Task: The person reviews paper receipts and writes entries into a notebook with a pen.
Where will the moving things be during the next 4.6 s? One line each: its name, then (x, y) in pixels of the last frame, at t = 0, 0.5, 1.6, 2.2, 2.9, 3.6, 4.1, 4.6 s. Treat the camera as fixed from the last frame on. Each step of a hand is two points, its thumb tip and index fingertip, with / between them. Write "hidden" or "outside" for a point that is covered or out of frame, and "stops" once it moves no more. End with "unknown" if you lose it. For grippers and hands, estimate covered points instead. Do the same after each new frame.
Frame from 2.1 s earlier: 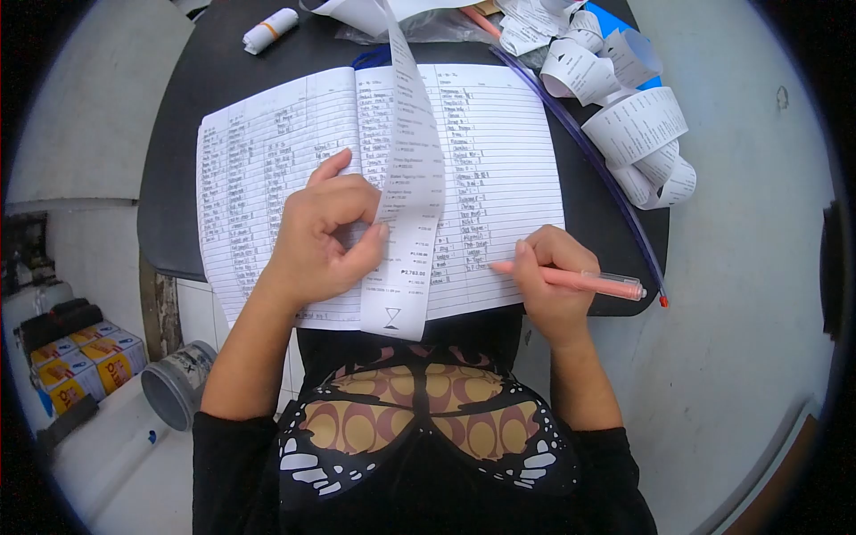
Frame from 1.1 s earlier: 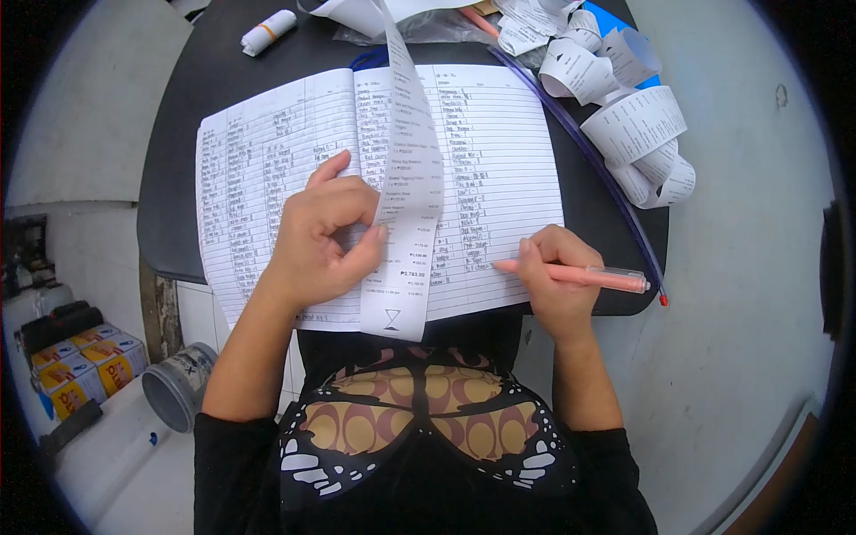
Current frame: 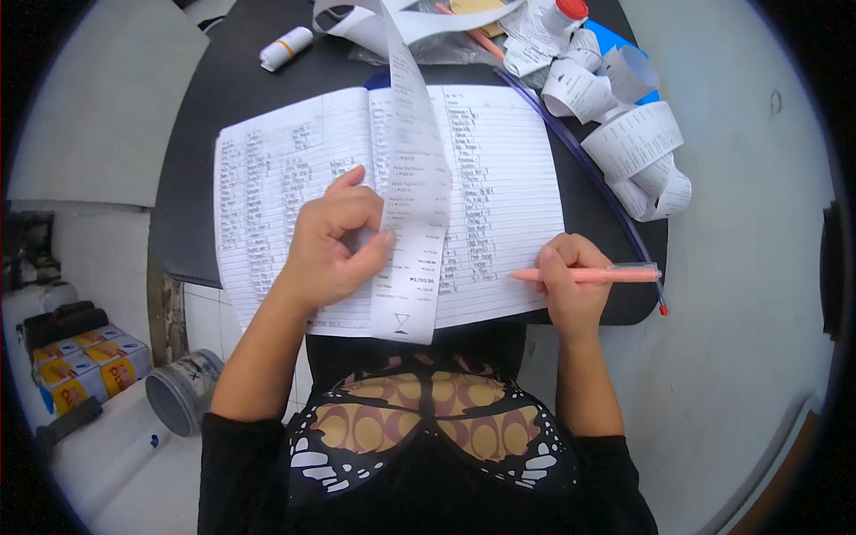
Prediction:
pink pen: (586, 274) (581, 276) (495, 225) (503, 233) (499, 234) (496, 225) (476, 221) (487, 207)
long paper receipt strip: (415, 134) (389, 110) (371, 90) (371, 88) (375, 75) (381, 58) (361, 46) (377, 42)
left hand: (384, 238)/(374, 239) (375, 221)/(366, 231) (356, 206)/(375, 218) (371, 218)/(371, 230) (342, 202)/(360, 230) (375, 217)/(362, 237) (372, 221)/(369, 234) (383, 243)/(398, 227)
right hand: (542, 250)/(554, 277) (541, 251)/(550, 275) (424, 203)/(449, 171) (434, 210)/(452, 188) (419, 214)/(448, 205) (416, 205)/(448, 194) (399, 204)/(433, 191) (409, 184)/(445, 169)

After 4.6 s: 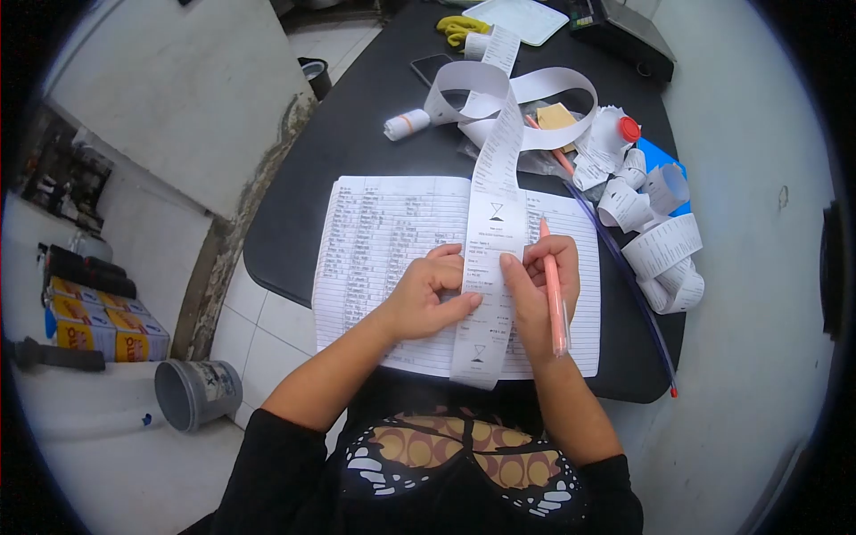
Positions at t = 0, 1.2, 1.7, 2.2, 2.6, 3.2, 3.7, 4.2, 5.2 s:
pink pen: (554, 286) (612, 300) (617, 318) (626, 314) (613, 298) (608, 315) (607, 297) (605, 258) (604, 244)
long paper receipt strip: (500, 155) (497, 170) (509, 181) (514, 188) (513, 188) (512, 188) (512, 184) stops
left hand: (474, 302)/(486, 292) (464, 285)/(479, 279) (470, 298)/(476, 293) (472, 302)/(476, 294) (471, 300)/(471, 295) stops
right hand: (505, 262)/(531, 256) (620, 272)/(590, 257) (601, 294)/(588, 297) (617, 294)/(596, 312) (592, 282)/(582, 309) (569, 298)/(578, 313) (569, 285)/(582, 301) (570, 243)/(582, 261) (572, 230)/(585, 250)

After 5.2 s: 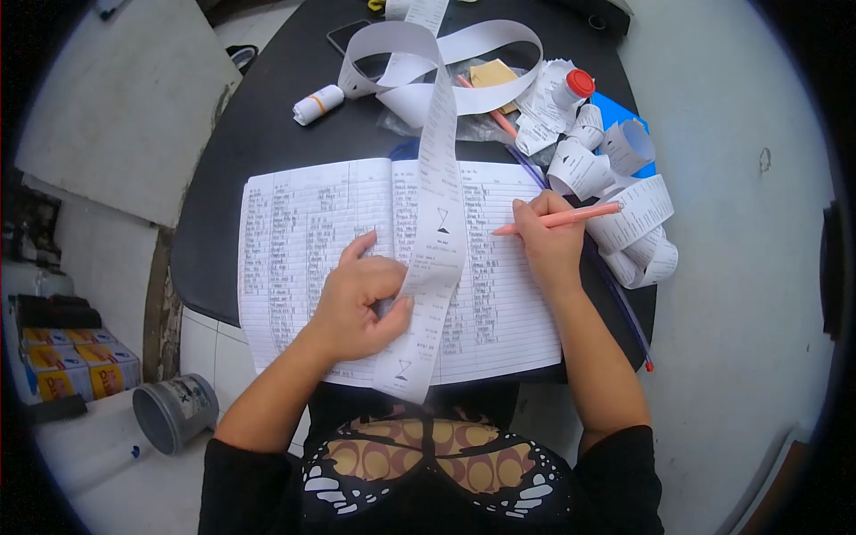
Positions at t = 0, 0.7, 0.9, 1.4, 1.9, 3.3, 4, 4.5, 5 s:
right hand: (518, 205)/(534, 228) (521, 203)/(537, 228) (523, 202)/(537, 228) (520, 202)/(533, 226) (520, 209)/(540, 232) (522, 215)/(541, 237) stops

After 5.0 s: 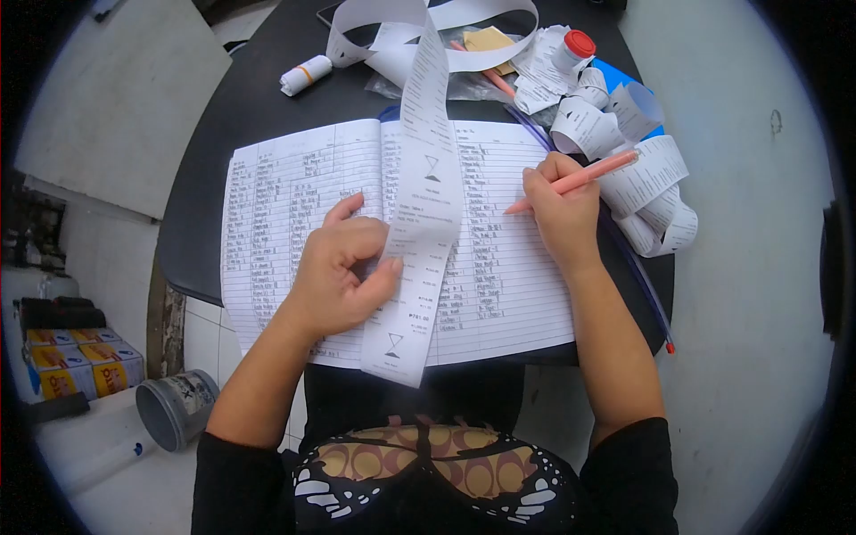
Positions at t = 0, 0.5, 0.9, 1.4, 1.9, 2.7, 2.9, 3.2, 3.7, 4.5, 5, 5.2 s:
pink pen: (571, 182) (573, 181) (575, 182) (577, 185) (577, 189) (576, 186) (575, 188) (574, 191) (578, 185) (566, 170) (559, 166) (559, 168)
left hand: (393, 261)/(378, 268) (390, 262)/(367, 269) (388, 262)/(374, 266) (390, 260)/(363, 270) (389, 260)/(375, 265) (387, 257)/(396, 252) (387, 258)/(397, 251) (385, 253)/(377, 264) (384, 253)/(362, 268) (385, 264)/(392, 255) stops
right hand: (527, 172)/(547, 196) (528, 171)/(547, 194) (530, 165)/(545, 191) (547, 152)/(534, 154) (539, 160)/(531, 158) (539, 163)/(532, 164) (536, 166)/(531, 168) (534, 168)/(530, 172) (527, 162)/(536, 174) (517, 155)/(532, 178) (509, 153)/(531, 179) (509, 154)/(529, 179)

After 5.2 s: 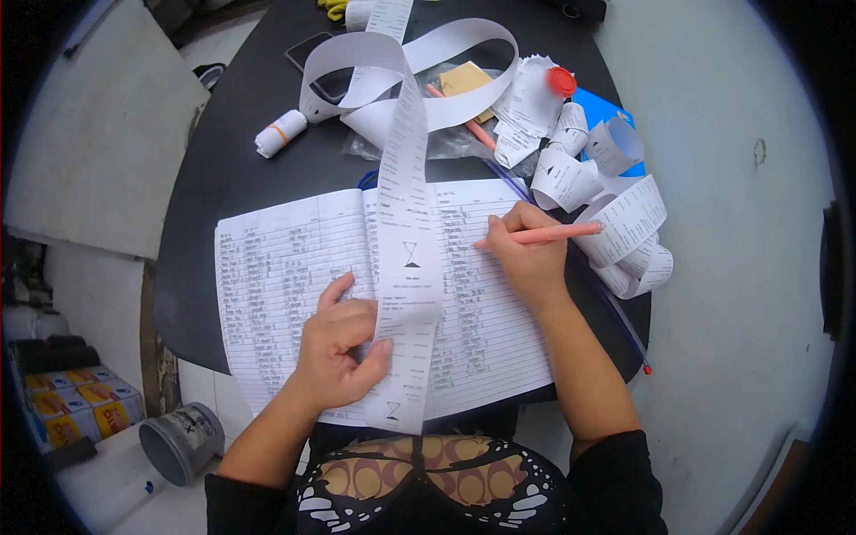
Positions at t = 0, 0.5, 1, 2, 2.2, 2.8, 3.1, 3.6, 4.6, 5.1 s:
pink pen: (539, 235) (540, 235) (535, 239) (551, 264) (507, 323) (476, 337) (476, 333) (690, 398) hidden hidden
long paper receipt strip: (401, 178) (403, 177) (402, 178) (381, 171) (374, 174) (361, 187) (361, 185) (369, 193) (359, 227) (354, 223)
left hand: (383, 347)/(390, 335) (383, 347)/(384, 339) (383, 345)/(382, 340) (373, 331)/(380, 324) (370, 329)/(382, 323) (336, 320)/(374, 329) (367, 338)/(377, 337) (366, 334)/(380, 329) (371, 333)/(365, 336) (369, 336)/(363, 339)
right hand: (490, 223)/(510, 248) (492, 224)/(511, 247) (485, 228)/(506, 253) (502, 228)/(491, 238) (430, 319)/(454, 297) (405, 331)/(429, 313) (406, 325)/(432, 309) (729, 435)/(733, 361) outside outside

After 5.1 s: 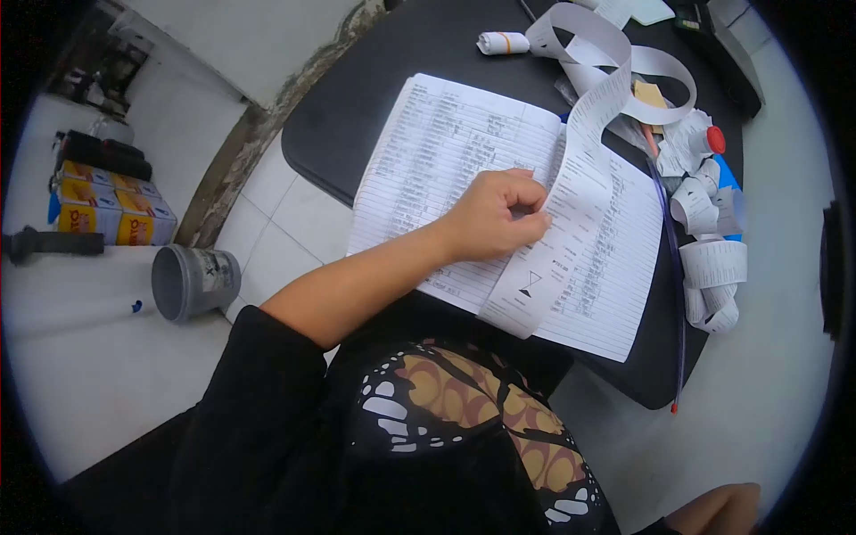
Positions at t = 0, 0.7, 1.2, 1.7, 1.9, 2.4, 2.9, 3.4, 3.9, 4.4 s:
pink pen: hidden hidden (668, 376) (639, 349) (636, 347) (628, 348) stops
long paper receipt strip: (586, 131) (602, 135) (613, 137) (615, 141) stops

